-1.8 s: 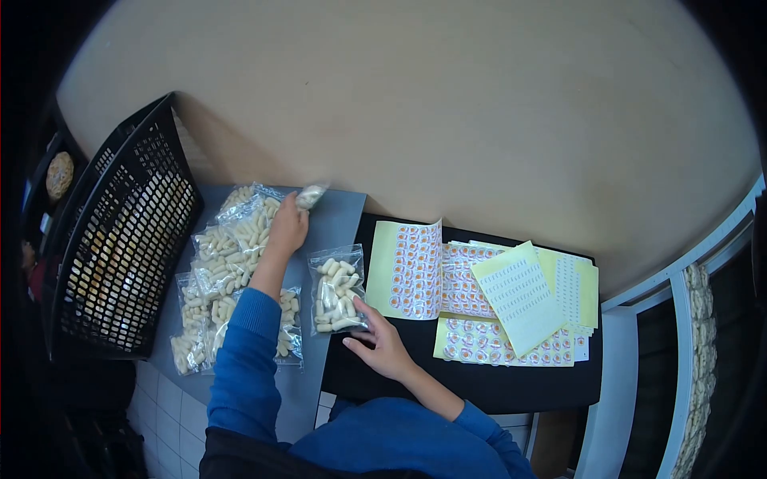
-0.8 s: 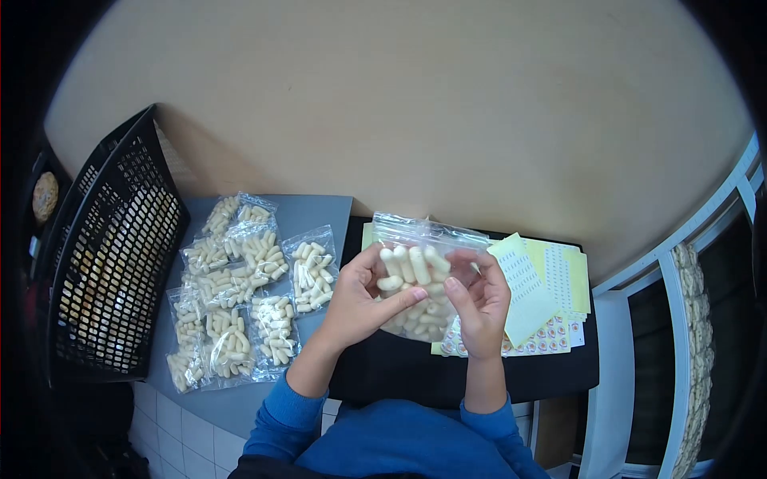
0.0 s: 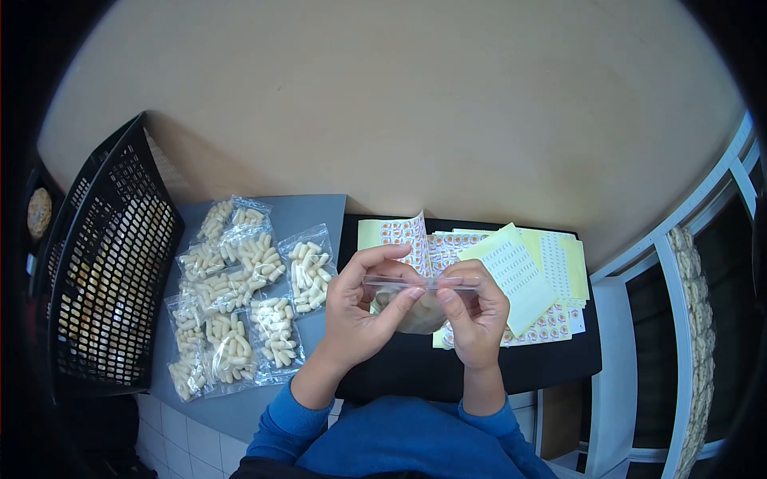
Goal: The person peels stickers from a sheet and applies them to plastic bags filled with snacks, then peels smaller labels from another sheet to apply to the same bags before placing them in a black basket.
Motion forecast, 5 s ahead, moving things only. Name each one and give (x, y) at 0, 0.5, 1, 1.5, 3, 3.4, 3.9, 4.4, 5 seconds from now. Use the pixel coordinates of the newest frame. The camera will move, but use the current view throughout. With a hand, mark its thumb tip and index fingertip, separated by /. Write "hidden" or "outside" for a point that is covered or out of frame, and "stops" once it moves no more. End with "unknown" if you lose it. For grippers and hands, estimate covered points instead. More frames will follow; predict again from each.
clear zip bag of white snacks: (417, 307) (421, 316) (418, 314) (417, 313) (410, 307) (428, 303) (416, 301) (404, 298) (425, 312)
left hand: (418, 293)/(406, 250) (422, 293)/(397, 227) (421, 293)/(393, 225) (418, 292)/(384, 228) (418, 294)/(357, 213) (400, 288)/(346, 210) (411, 293)/(377, 227) (417, 294)/(384, 220) (417, 303)/(416, 235)
right hand: (438, 294)/(440, 284) (440, 294)/(445, 284) (437, 291)/(441, 285) (431, 292)/(437, 286) (451, 289)/(452, 283) (472, 287)/(473, 283) (436, 291)/(439, 290) (432, 285)/(436, 293) (441, 303)/(442, 297)

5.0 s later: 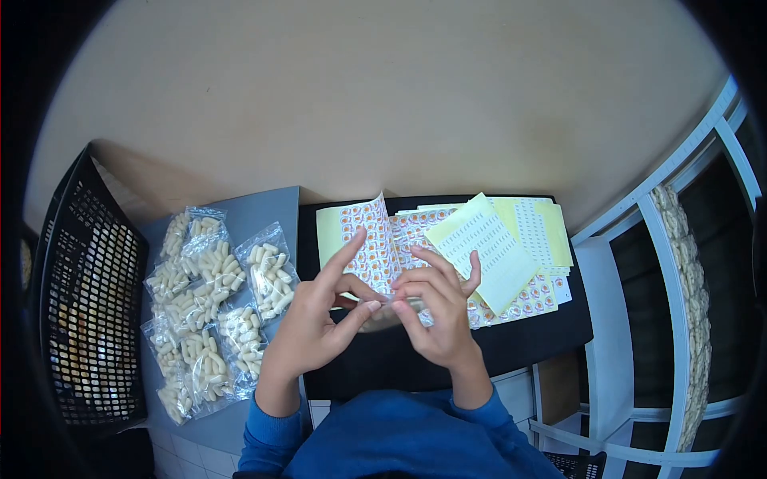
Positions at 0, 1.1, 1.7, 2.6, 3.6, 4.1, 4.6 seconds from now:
clear zip bag of white snacks: (383, 314) (369, 366) (369, 366) (369, 366) (400, 325) (392, 291) (389, 291)
yellow sheet of small white labels: (483, 253) (441, 268) (382, 283) (349, 306) (497, 235) (492, 241) (492, 241)
small white label: hidden hidden (402, 264) hidden hidden (388, 259) (380, 258)
left hand: (373, 306)/(360, 229) (377, 265)/(381, 249) (392, 309)/(393, 267) (331, 312)/(338, 263) (397, 338)/(395, 310) (385, 280)/(384, 260) (390, 283)/(385, 256)
right hand: (401, 300)/(402, 294) (471, 316)/(470, 327) (407, 277)/(417, 249) (444, 268)/(488, 220) (528, 255)/(545, 251) (397, 263)/(401, 261) (388, 261)/(393, 263)

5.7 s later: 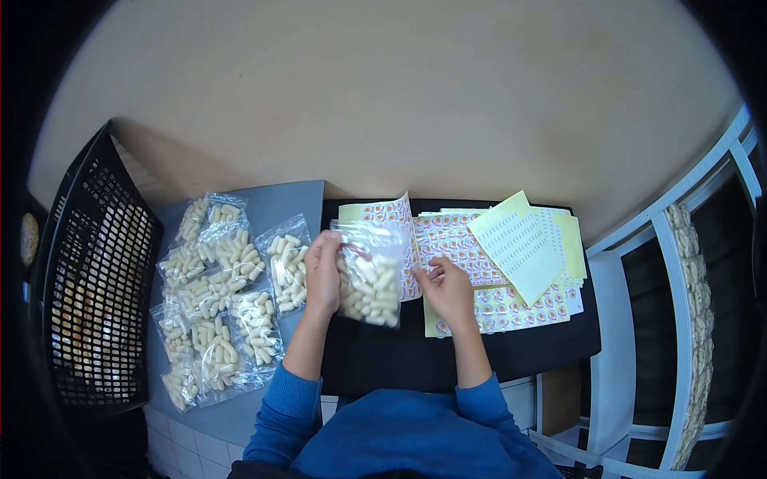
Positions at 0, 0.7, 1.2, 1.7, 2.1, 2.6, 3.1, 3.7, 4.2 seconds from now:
clear zip bag of white snacks: (368, 274) (403, 363) stops
yellow sheet of round orange stickers: (386, 220) (431, 208) (407, 200) (372, 173) (343, 173) (341, 143) (331, 138) (355, 145) (367, 146)
round orange and pink sticker: hidden (426, 267) (433, 277) (421, 269) (408, 269) (401, 256) (395, 241) (408, 259) (415, 272)
left hand: (337, 236)/(345, 243) (416, 320)/(413, 315) (391, 281)/(406, 249) (386, 276)/(388, 241) (364, 265)/(365, 237) (337, 239)/(349, 211) (336, 219)/(353, 195) (357, 225)/(376, 207) (359, 225)/(387, 211)
right hand: (416, 274)/(431, 268) (489, 248)/(484, 243) (499, 221)/(495, 206) (435, 272)/(445, 249) (419, 272)/(424, 258) (414, 253)/(418, 240) (408, 253)/(414, 236) (422, 273)/(428, 265) (434, 282)/(437, 272)

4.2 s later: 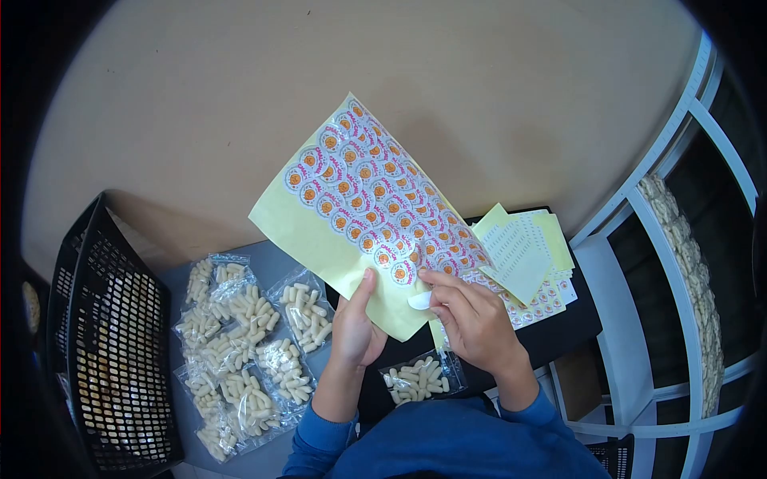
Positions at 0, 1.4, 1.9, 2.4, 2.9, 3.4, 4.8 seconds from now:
clear zip bag of white snacks: (421, 380) (421, 380) (421, 380) (430, 368) (440, 315) (436, 319) (439, 262)
yellow sheet of round orange stickers: (369, 216) (384, 228) (406, 270) stops
round orange and pink sticker: (419, 301) (491, 297) (462, 365) (480, 324) (459, 314) (448, 319) (437, 284)
left hand: (365, 270)/(385, 253) (378, 265)/(385, 253) (432, 303)/(436, 320) (422, 382)/(419, 358) (454, 344)/(434, 284) (450, 349)/(439, 296) (431, 279)/(421, 249)
right hand: (436, 306)/(437, 298) (499, 300)/(498, 299) (464, 370)/(470, 366) (483, 328)/(483, 327) (470, 305)/(473, 299) (459, 306)/(460, 305) (452, 284)/(511, 225)

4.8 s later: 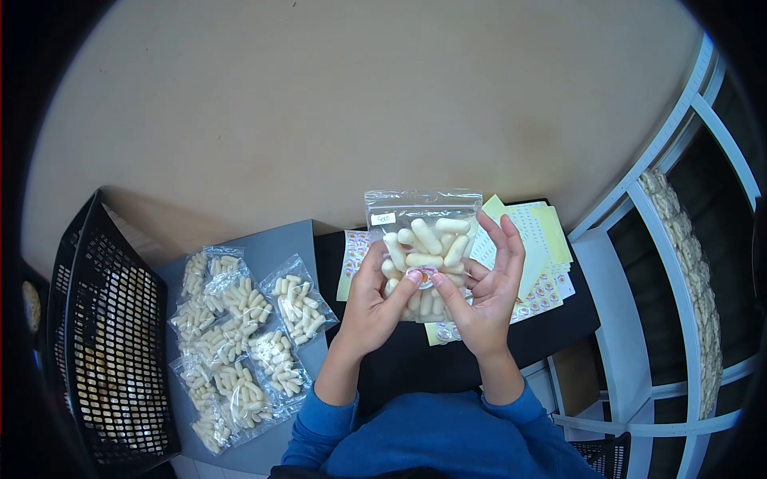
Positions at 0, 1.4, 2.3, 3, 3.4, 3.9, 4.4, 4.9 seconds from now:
clear zip bag of white snacks: (423, 254) (443, 273) hidden hidden hidden hidden hidden hidden
clear zip bag of white snacks: (297, 303) (297, 303) (316, 314) (400, 305) (408, 310) (402, 307) (398, 305) (389, 301)
small white label: (383, 219) (412, 238) hidden hidden hidden hidden hidden hidden
round orange and pink sticker: (423, 277) (444, 290) hidden hidden hidden hidden hidden hidden
left hand: (416, 272)/(407, 241) (444, 296)/(433, 253) (293, 280)/(287, 277) (402, 291)/(381, 251) (407, 294)/(391, 259) (405, 290)/(378, 247) (399, 285)/(364, 247) (397, 282)/(328, 219)
right hand: (438, 277)/(501, 216) (455, 294)/(512, 229) (627, 431)/(633, 435) (414, 293)/(419, 279) (421, 288)/(426, 279) (416, 288)/(421, 280) (408, 286)/(415, 279) (411, 284)/(415, 274)

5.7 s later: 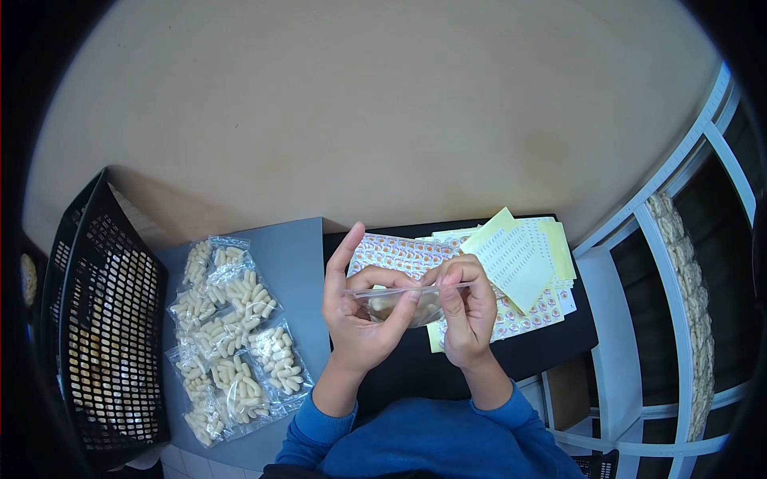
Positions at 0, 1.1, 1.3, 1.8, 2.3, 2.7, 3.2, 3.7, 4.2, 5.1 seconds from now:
clear zip bag of white snacks: (411, 307) (426, 300) (426, 297) (417, 304) (419, 301) (414, 300) (406, 297) (412, 296) (417, 292) (405, 303)
left hand: (412, 291)/(353, 225) (398, 285)/(319, 214) (391, 279)/(319, 211) (402, 280)/(357, 221) (410, 284)/(346, 215) (409, 282)/(348, 215) (408, 283)/(369, 218) (401, 282)/(372, 220) (400, 276)/(356, 213) (404, 284)/(374, 218)
right hand: (442, 287)/(441, 283) (457, 282)/(461, 279) (462, 282)/(466, 277) (437, 283)/(440, 282) (440, 275)/(438, 286) (432, 276)/(432, 285) (424, 278)/(425, 287) (432, 278)/(433, 285) (435, 283)/(438, 282) (424, 283)/(426, 287)

